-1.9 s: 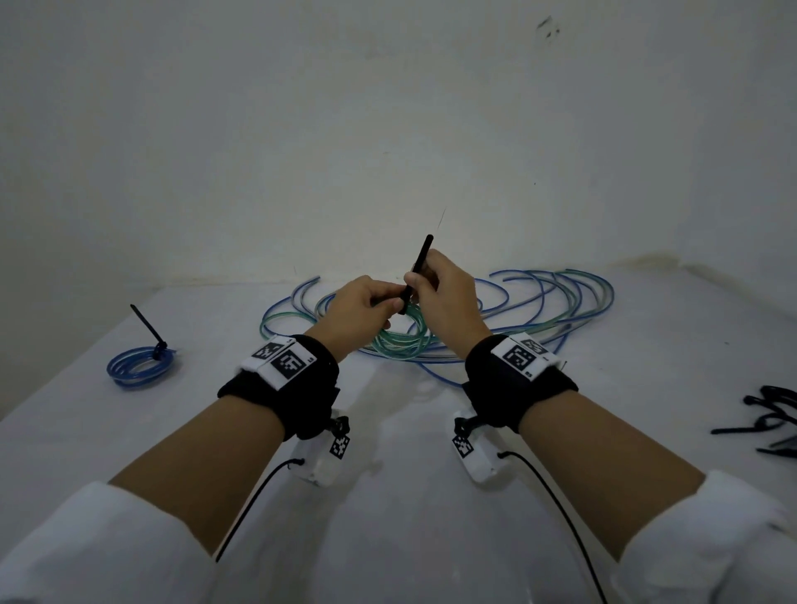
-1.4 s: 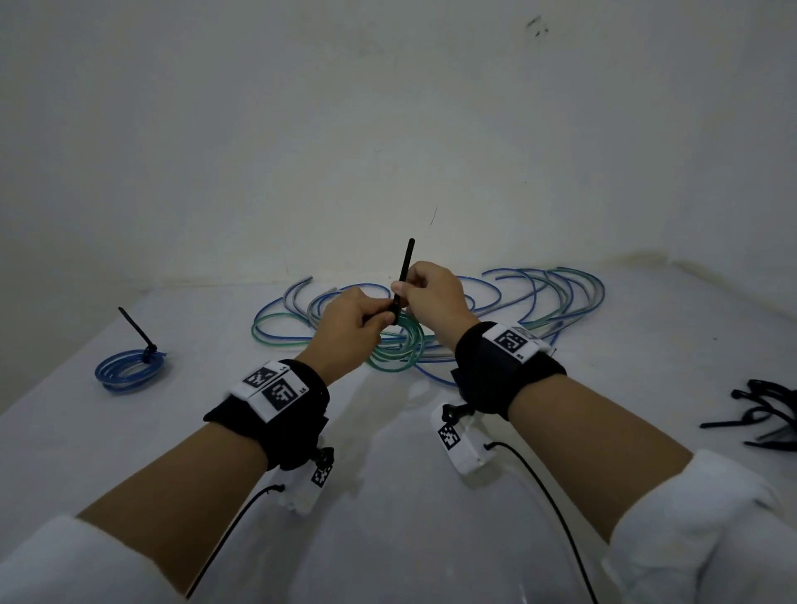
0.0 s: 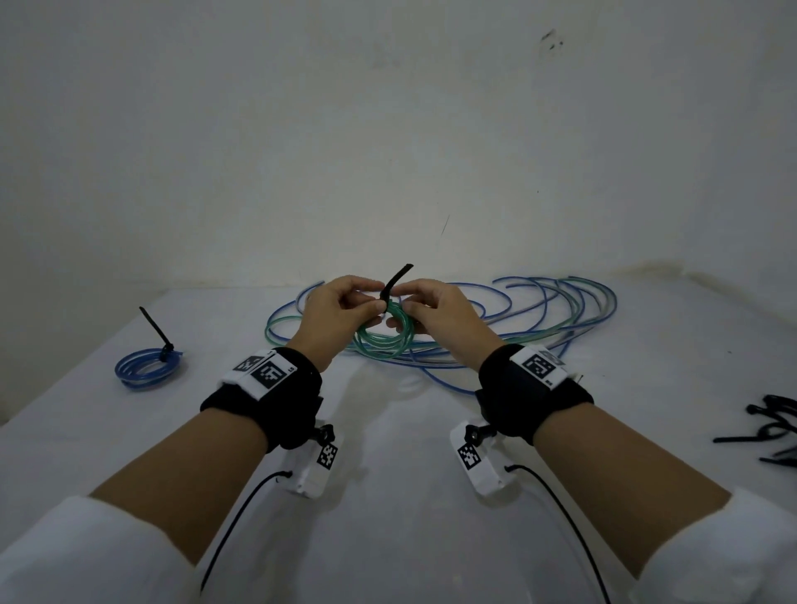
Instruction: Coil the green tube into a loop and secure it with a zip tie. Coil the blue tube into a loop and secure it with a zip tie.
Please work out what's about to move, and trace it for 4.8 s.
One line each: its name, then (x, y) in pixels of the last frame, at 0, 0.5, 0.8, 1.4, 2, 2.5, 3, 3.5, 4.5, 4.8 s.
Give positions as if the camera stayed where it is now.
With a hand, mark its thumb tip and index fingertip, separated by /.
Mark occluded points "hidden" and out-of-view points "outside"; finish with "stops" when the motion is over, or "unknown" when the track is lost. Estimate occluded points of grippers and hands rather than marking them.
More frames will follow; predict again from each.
green tube: (385, 334) (390, 341) (390, 337) (397, 336) (383, 330) (390, 331) (388, 352) (278, 341) (121, 384) (125, 381)
black zip tie: (394, 283) (401, 295) (400, 286) (400, 298) (383, 297) (406, 266) (404, 279) (283, 278) (122, 331) (121, 330)
left hand: (382, 304)/(383, 288) (387, 310)/(393, 300) (386, 306)/(385, 307) (392, 307)/(398, 291) (378, 297)/(382, 290) (388, 292)/(393, 286) (389, 317)/(391, 315) (275, 309)/(280, 303) (117, 359)/(124, 354) (86, 290)/(98, 282)
right hand: (406, 302)/(389, 297) (399, 309)/(400, 311) (402, 305)/(397, 310) (406, 303)/(405, 299) (388, 295)/(387, 286) (387, 275)/(399, 283) (382, 292)/(406, 302) (287, 301)/(294, 305) (129, 372)/(145, 371) (186, 347)/(198, 341)

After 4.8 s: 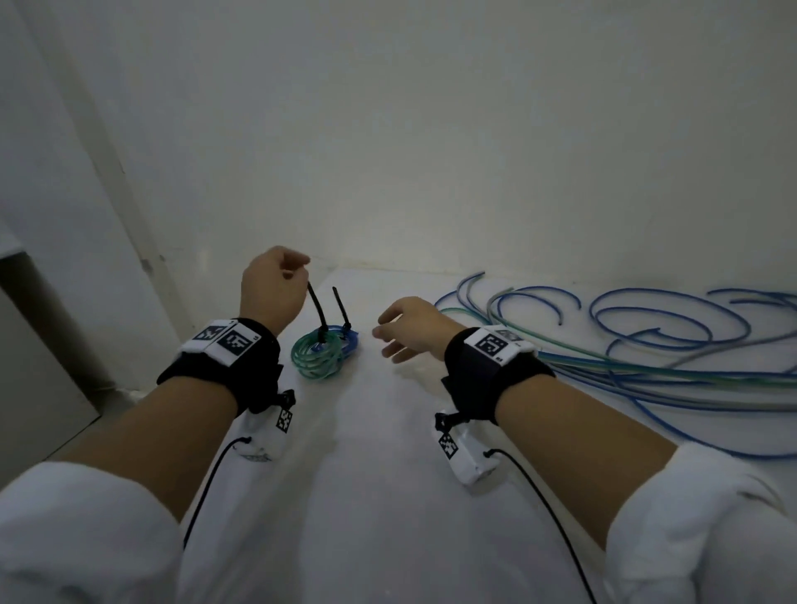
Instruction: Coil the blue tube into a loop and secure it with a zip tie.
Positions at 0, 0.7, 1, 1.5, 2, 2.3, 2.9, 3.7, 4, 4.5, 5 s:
blue tube: hidden hidden (662, 347) (712, 271) (668, 294) (695, 263) (647, 263) (608, 356) (644, 332) (663, 311) (661, 289)
left hand: (298, 267)/(306, 260) (592, 373)/(594, 352) (583, 371)/(583, 351) (582, 338)/(580, 347) (619, 306)/(624, 325) (582, 334)/(600, 346) (582, 273)/(606, 247) (590, 295)/(611, 293) (611, 314)/(615, 345) (615, 301)/(607, 334) (588, 273)/(605, 293)
right hand: (375, 333)/(382, 327) (686, 416)/(683, 404) (720, 353)/(720, 357) (793, 287)/(776, 305) (713, 310)/(703, 303) (778, 291)/(749, 286) (700, 317)/(678, 302) (650, 354)/(630, 369) (673, 324)/(673, 325) (714, 312)/(699, 313) (729, 326)/(725, 323)

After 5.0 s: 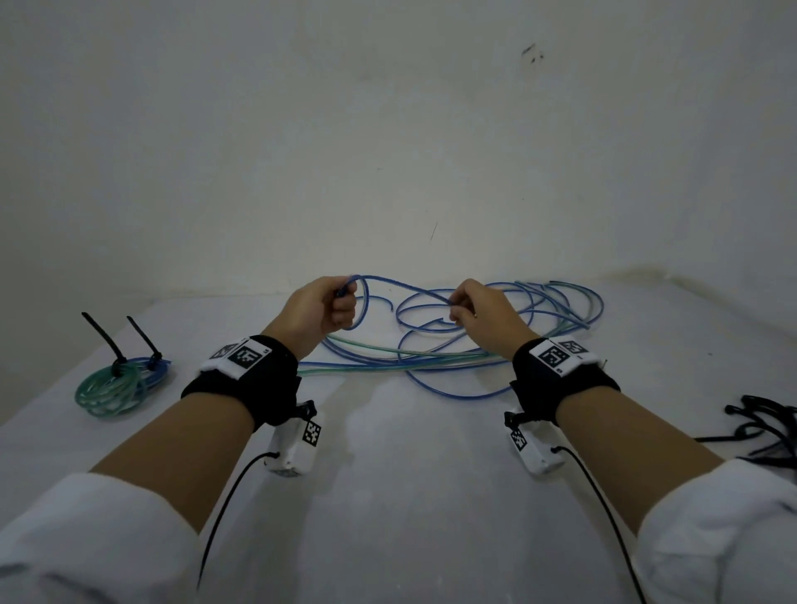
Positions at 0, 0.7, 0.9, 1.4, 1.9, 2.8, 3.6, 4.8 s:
blue tube: (401, 284) (388, 299) (388, 279) (414, 306) (411, 310) (389, 321) (369, 278) (403, 316)
left hand: (345, 277)/(352, 291) (353, 259)/(359, 262) (391, 289)/(394, 291) (411, 309)/(406, 323) (405, 310)/(405, 333) (380, 292)/(386, 313) (346, 247)/(371, 248) (400, 320)/(394, 336)
right hand: (454, 306)/(452, 305) (437, 332)/(429, 334) (437, 318)/(425, 328) (442, 310)/(433, 312) (425, 308)/(431, 311) (437, 311)/(430, 306) (441, 325)/(430, 333) (419, 314)/(416, 317)

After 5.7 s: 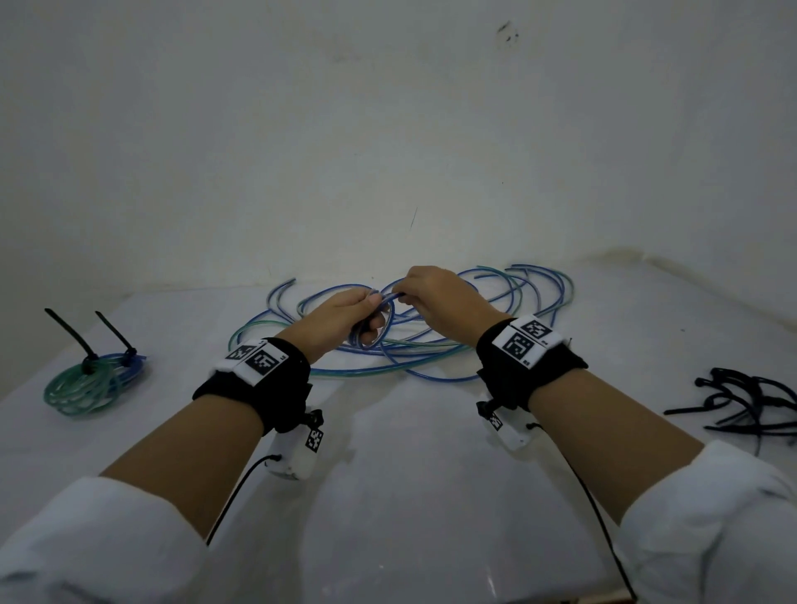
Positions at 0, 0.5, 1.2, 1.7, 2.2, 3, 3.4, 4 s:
blue tube: (379, 315) (367, 294) (359, 277) (374, 289) (381, 298) (362, 287) (368, 282) (386, 279)
left hand: (380, 295)/(384, 315) (356, 268)/(364, 283) (359, 281)/(366, 290) (378, 297)/(380, 310) (382, 296)/(382, 312) (356, 270)/(364, 282) (357, 261)/(375, 270) (381, 273)/(391, 279)
right hand: (402, 295)/(397, 297) (438, 293)/(433, 293) (410, 309)/(403, 306) (398, 303)/(400, 304) (411, 295)/(408, 296) (431, 298)/(414, 290) (405, 304)/(402, 304) (394, 300)/(399, 303)

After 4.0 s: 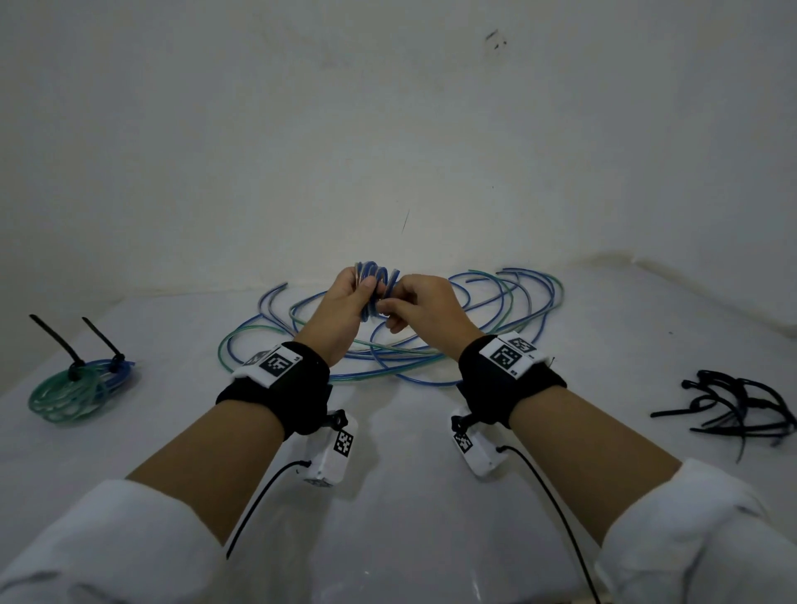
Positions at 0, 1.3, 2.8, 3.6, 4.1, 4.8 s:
blue tube: (375, 284) (424, 319) (615, 335) (505, 324) (454, 325) (428, 310)
black zip tie: hidden hidden (699, 402) (535, 291) (476, 269) (429, 285)
left hand: (370, 277)/(380, 284) (420, 295)/(421, 298) (602, 304)/(608, 324) (505, 286)/(499, 280) (449, 287)/(446, 296) (418, 278)/(418, 279)
right hand: (383, 304)/(388, 307) (428, 294)/(429, 295) (734, 416)/(714, 414) (531, 314)/(529, 312) (470, 282)/(469, 291) (440, 288)/(444, 296)

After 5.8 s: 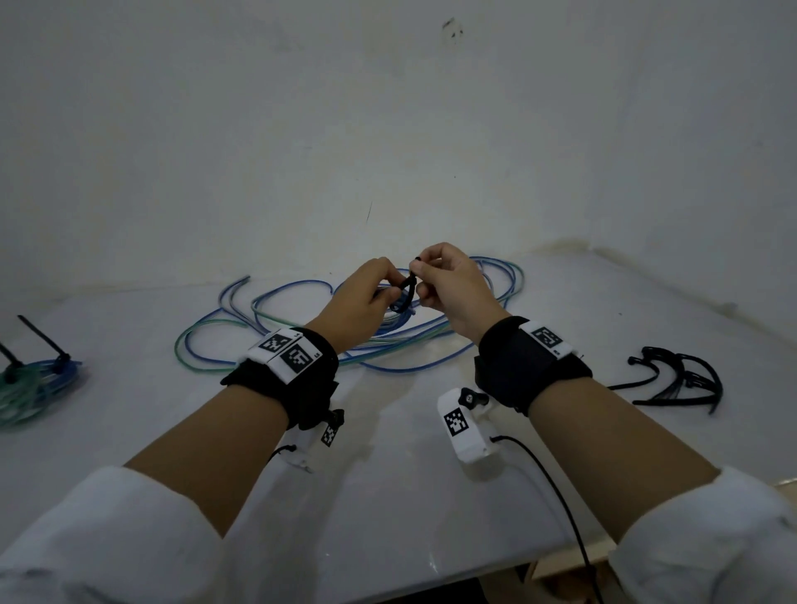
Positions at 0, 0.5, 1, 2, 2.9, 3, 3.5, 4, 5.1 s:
blue tube: (396, 311) (397, 338) (347, 327) (13, 390) outside stops
black zip tie: (411, 285) (415, 291) (355, 271) (29, 306) outside stops
blue tube: hidden hidden hidden hidden hidden hidden (312, 343) (337, 344) (327, 252)
left hand: (392, 285)/(399, 283) (398, 299)/(406, 302) (343, 288)/(348, 290) outside/(18, 345) outside outside (289, 337)/(289, 327) (299, 354)/(301, 352) (279, 305)/(288, 314)
right hand: (413, 265)/(419, 265) (425, 267)/(430, 266) (381, 252)/(393, 261) (26, 360)/(47, 339) (51, 373)/(49, 375) (91, 357)/(89, 360) (341, 353)/(348, 344) (379, 362)/(379, 351) (374, 265)/(366, 232)

